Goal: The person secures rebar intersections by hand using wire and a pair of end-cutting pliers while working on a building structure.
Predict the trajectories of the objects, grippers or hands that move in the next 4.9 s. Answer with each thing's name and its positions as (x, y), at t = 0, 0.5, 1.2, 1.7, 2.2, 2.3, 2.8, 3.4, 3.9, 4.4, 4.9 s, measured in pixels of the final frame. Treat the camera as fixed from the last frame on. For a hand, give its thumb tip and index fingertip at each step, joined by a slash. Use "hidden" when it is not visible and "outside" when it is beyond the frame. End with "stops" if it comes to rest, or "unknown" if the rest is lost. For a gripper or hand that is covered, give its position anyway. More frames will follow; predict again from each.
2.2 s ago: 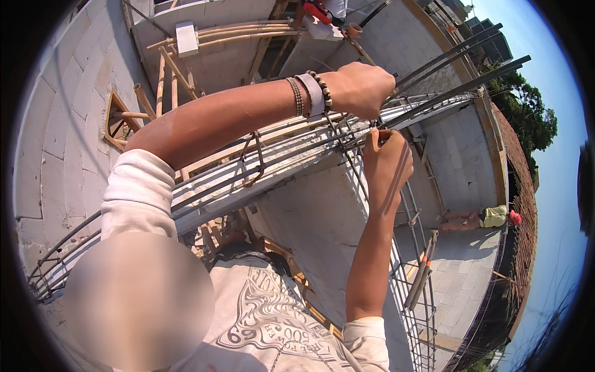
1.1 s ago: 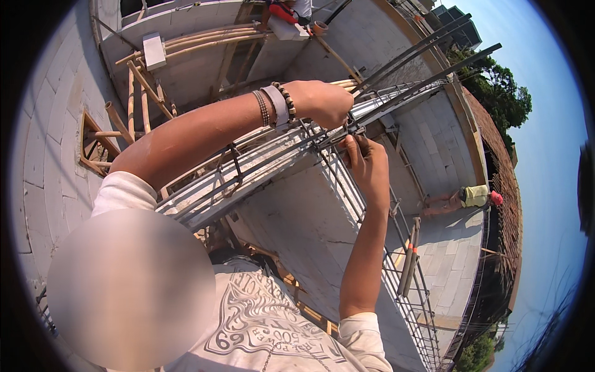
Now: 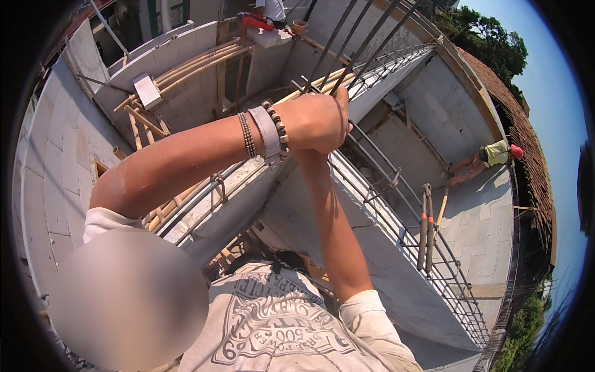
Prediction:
end-cutting pliers with orange bands: (427, 223) (427, 223) (427, 223) (427, 223) (427, 223) (427, 223) (427, 223) (427, 223) (427, 220) (436, 242) (308, 194)
thin tie wire: (320, 115) (322, 112) (315, 124) (313, 142) (306, 139) (305, 138) (284, 126) (294, 130) (293, 143) (290, 145) (298, 140)
left hand: (346, 125)/(324, 120) (315, 107)/(300, 102) (312, 142)/(291, 152) (309, 170)/(290, 183) (288, 171)/(280, 170) (282, 168)/(276, 165) (262, 129)/(252, 132) (279, 139)/(261, 152) (273, 163)/(263, 163) (270, 162)/(257, 167) (275, 133)/(256, 147)
right hand: (292, 118)/(313, 98) (320, 118)/(327, 114) (314, 114)/(322, 110) (314, 105)/(324, 114) (323, 118)/(320, 101) (322, 114)/(319, 103) (318, 105)/(323, 105) (334, 133)/(338, 118) (418, 245)/(432, 233) (406, 261)/(415, 255) (311, 227)/(290, 194)

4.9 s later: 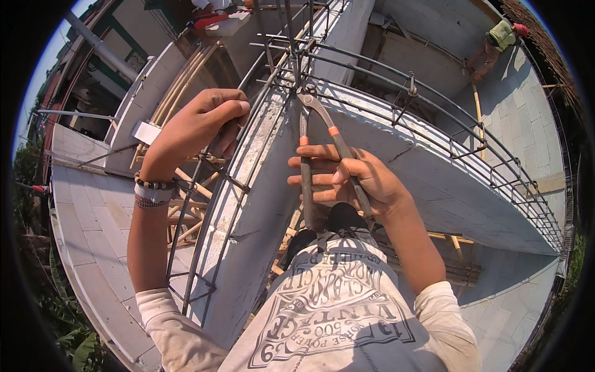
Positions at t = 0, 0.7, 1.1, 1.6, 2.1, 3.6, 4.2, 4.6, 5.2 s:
end-cutting pliers with orange bands: (321, 144) (303, 103) (295, 101) (287, 111) (299, 113) (303, 103) (306, 108) (304, 112) (297, 114)
thin tie wire: (279, 95) (275, 81) (275, 78) hidden hidden hidden hidden hidden hidden
left hand: (251, 101)/(241, 125) (252, 97)/(245, 120) (255, 101)/(249, 122) (272, 123)/(268, 138) (263, 99)/(268, 110) (314, 91)/(310, 99) (319, 89)/(316, 97) (300, 77)/(322, 72) (316, 83)/(299, 94)
right hand: (339, 178)/(304, 153) (311, 107)/(282, 101) (297, 90)/(280, 94) (273, 115)/(266, 127) (315, 101)/(293, 110) (311, 145)/(309, 131) (308, 154)/(314, 151) (302, 157)/(295, 148) (302, 130)/(279, 150)

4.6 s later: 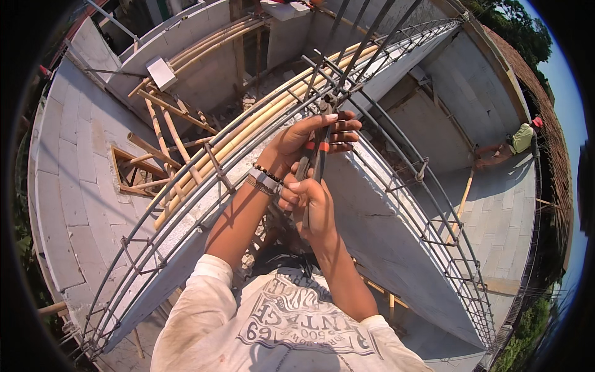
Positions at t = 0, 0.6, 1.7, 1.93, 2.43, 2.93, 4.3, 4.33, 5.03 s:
end-cutting pliers with orange bands: (318, 147) (312, 148) (289, 126) (293, 127) (293, 130) (310, 139) (298, 139) stops
left hand: (332, 114)/(352, 118) (343, 127)/(323, 130) (317, 123)/(284, 114) (322, 124)/(282, 134) (322, 138)/(289, 134) (341, 123)/(310, 141) (328, 121)/(310, 133) (327, 121)/(311, 133) (329, 132)/(310, 142)
right hand: (297, 186)/(294, 174) (311, 167)/(280, 172) (268, 122)/(251, 102) (293, 126)/(283, 131) (258, 161)/(245, 165) (280, 160)/(281, 164) (259, 166)/(255, 179) (259, 168)/(255, 181) (257, 184)/(262, 180)

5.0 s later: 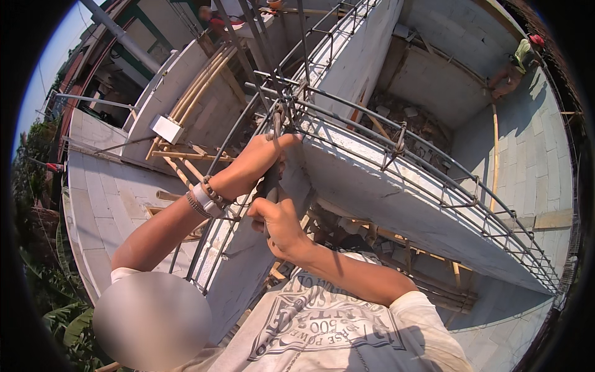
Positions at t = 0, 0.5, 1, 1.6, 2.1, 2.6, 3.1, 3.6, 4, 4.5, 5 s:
end-cutting pliers with orange bands: (272, 153) (283, 151) (283, 164) (289, 148) (281, 142) (275, 147) (315, 187) (363, 217) (368, 213) (382, 253) (515, 214)
thin tie wire: hidden hidden hidden hidden hidden hidden hidden hidden hidden (313, 172) (342, 191)
left hand: (297, 139)/(285, 154) (289, 115)/(306, 126) (315, 129)/(299, 141) (318, 136)/(302, 148) (313, 131)/(301, 143) (300, 135)/(289, 151) (329, 179)/(321, 185) (351, 220)/(356, 217) (347, 205)/(356, 208) (320, 181)/(321, 181) (341, 190)/(337, 188)
right hand: (251, 208)/(255, 203) (289, 197)/(270, 184) (290, 188)/(282, 196) (271, 192)/(293, 184) (281, 175)/(291, 167) (269, 180)/(279, 170) (319, 218)/(312, 220) (373, 237)/(344, 251) (386, 242)/(360, 261) (396, 275)/(379, 246) (499, 241)/(519, 224)

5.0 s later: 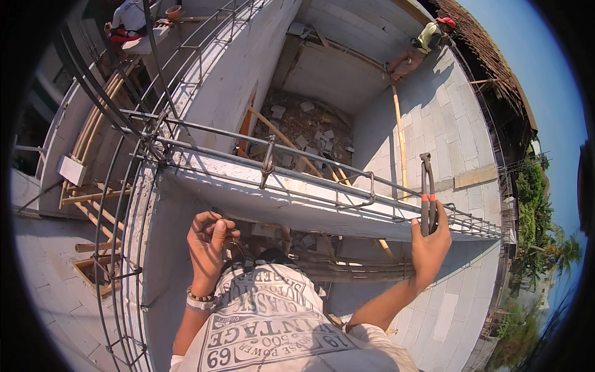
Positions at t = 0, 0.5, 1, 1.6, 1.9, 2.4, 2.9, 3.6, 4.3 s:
end-cutting pliers with orange bands: (428, 195) (416, 197) (415, 198) (415, 207) stops
thin tie wire: (226, 219) (247, 208) (234, 220) (255, 224) (259, 222) (261, 221) (264, 224) (260, 224) (256, 225)
left hand: (223, 220)/(221, 218) (256, 226)/(257, 224) (240, 228)/(241, 226) (262, 238)/(262, 228) (254, 230)/(258, 223) (248, 227)/(255, 224) (257, 233)/(258, 224) (251, 240)/(251, 225) (218, 224)/(211, 206)
right hand: (415, 226)/(435, 205) (416, 217)/(423, 200) (419, 209)/(430, 193) (270, 244)/(261, 251) (268, 242)/(263, 249) (263, 244)/(263, 248) (274, 238)/(268, 250) (259, 247)/(260, 257) (258, 247)/(256, 254)

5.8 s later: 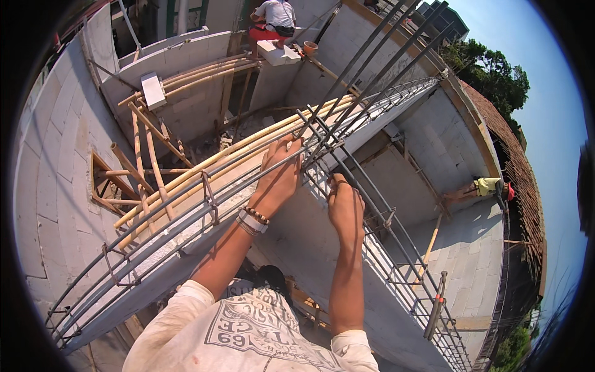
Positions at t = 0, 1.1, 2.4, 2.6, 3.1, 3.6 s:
thin tie wire: (321, 177) (317, 173) stops
left hand: (300, 157)/(301, 142) (314, 170)/(320, 179) (312, 177)/(310, 183) (314, 168)/(311, 176) (309, 166)/(302, 179) (308, 165)/(311, 178)
right hand: (338, 185)/(336, 183) (321, 175)/(316, 174) (319, 167)/(319, 169) (319, 168)/(320, 167) (320, 172)/(321, 163) (321, 178)/(318, 176)

